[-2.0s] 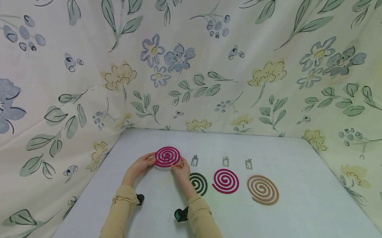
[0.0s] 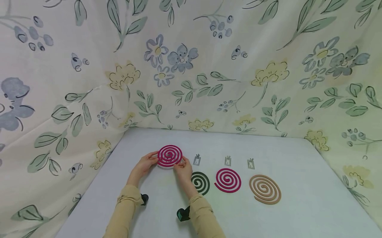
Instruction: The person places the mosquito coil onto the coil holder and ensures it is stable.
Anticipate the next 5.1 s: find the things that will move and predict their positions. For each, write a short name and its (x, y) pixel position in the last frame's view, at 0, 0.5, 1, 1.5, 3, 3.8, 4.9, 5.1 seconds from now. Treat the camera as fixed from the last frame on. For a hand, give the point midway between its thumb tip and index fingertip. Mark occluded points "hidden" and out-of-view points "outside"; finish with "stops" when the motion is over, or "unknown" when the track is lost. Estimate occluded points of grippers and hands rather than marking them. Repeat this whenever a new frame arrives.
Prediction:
right hand: (177, 161) (177, 162) (177, 163) (177, 164) (185, 177) (211, 186) (206, 193) (206, 193)

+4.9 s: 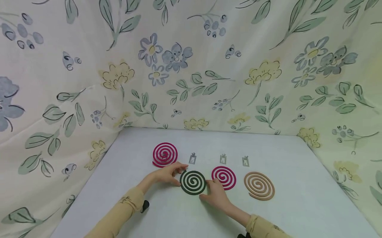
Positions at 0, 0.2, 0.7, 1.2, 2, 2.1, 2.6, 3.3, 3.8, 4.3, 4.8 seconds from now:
dark green spiral mosquito coil: (193, 182) (193, 182) (193, 180) (193, 181) (195, 179) (195, 178) (196, 168) (198, 154) (198, 151) (196, 152) (195, 153)
left hand: (184, 177) (184, 176) (186, 180) (186, 182) (187, 180) (187, 180) (188, 170) (187, 158) stops
right hand: (202, 191) (201, 191) (200, 189) (201, 188) (203, 184) (204, 182) (206, 173) (207, 157) (207, 156) (204, 157) (204, 158)

